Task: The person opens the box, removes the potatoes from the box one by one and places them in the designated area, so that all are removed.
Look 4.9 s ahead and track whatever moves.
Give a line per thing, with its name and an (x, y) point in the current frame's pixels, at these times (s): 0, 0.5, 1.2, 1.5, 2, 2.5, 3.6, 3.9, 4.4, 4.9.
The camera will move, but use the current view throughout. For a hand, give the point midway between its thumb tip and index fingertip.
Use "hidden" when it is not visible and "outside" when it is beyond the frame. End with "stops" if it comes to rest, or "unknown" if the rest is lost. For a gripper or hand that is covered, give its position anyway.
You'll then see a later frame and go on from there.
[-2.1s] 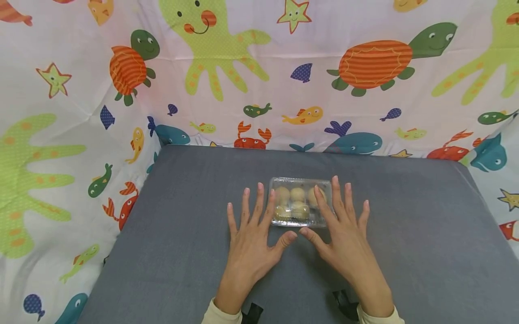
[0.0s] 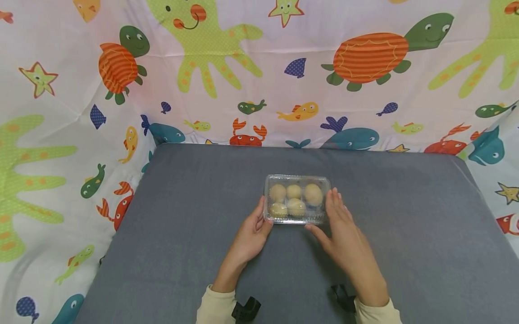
right hand: (318, 209) (318, 208) (318, 202) (318, 199) (320, 190) (321, 183) (332, 167) (334, 166) (331, 164) (329, 164)

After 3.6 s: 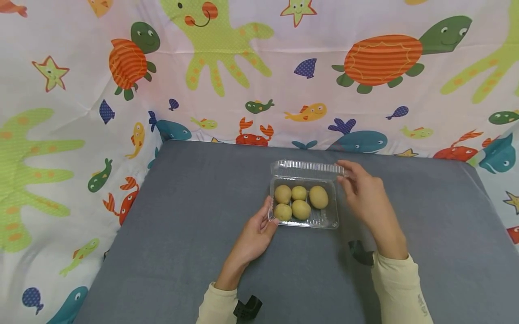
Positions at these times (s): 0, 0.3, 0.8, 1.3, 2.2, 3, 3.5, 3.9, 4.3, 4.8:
right hand: (340, 169) (341, 168) (339, 167) (336, 166) (333, 166) (331, 169) (332, 168) (332, 169) (332, 170) (325, 177)

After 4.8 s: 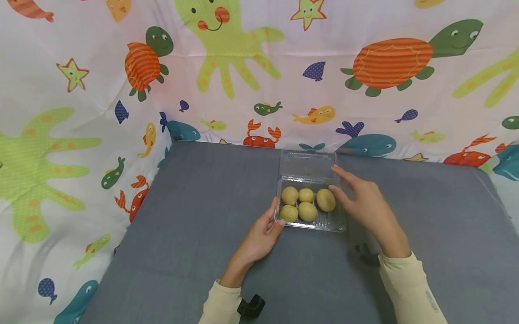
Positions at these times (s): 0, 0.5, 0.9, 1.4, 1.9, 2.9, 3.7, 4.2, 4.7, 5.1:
right hand: (332, 178) (325, 199) (323, 200) (323, 203) (322, 204) (319, 204) (320, 204) (321, 205) (322, 203) (325, 199)

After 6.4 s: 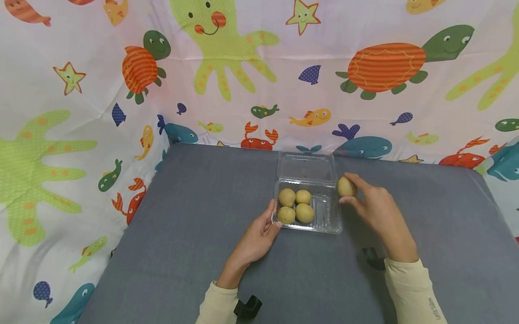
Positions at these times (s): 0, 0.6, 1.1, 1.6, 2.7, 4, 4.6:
right hand: (343, 188) (347, 190) (348, 191) (349, 193) (348, 195) (326, 192) (311, 206)

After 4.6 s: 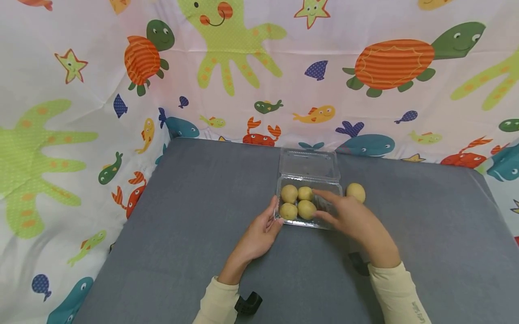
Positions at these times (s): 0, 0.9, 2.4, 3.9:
round yellow potato: (307, 210) (307, 210) (306, 209) (315, 203)
right hand: (314, 203) (307, 207) (304, 210) (314, 204)

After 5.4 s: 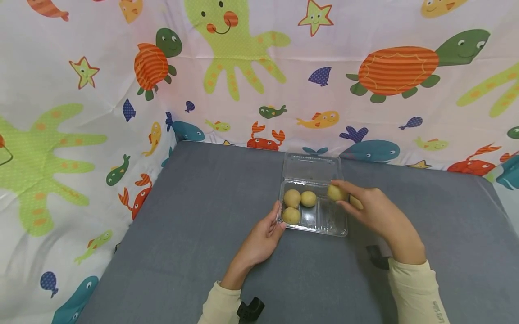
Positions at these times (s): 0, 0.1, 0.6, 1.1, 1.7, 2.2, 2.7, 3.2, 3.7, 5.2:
round yellow potato: (337, 193) (339, 192) (356, 188) (371, 190) (381, 195) (382, 197) (382, 201) stops
right hand: (335, 194) (337, 194) (354, 190) (369, 192) (378, 195) (380, 198) (379, 201) (378, 202) (378, 203) (360, 192)

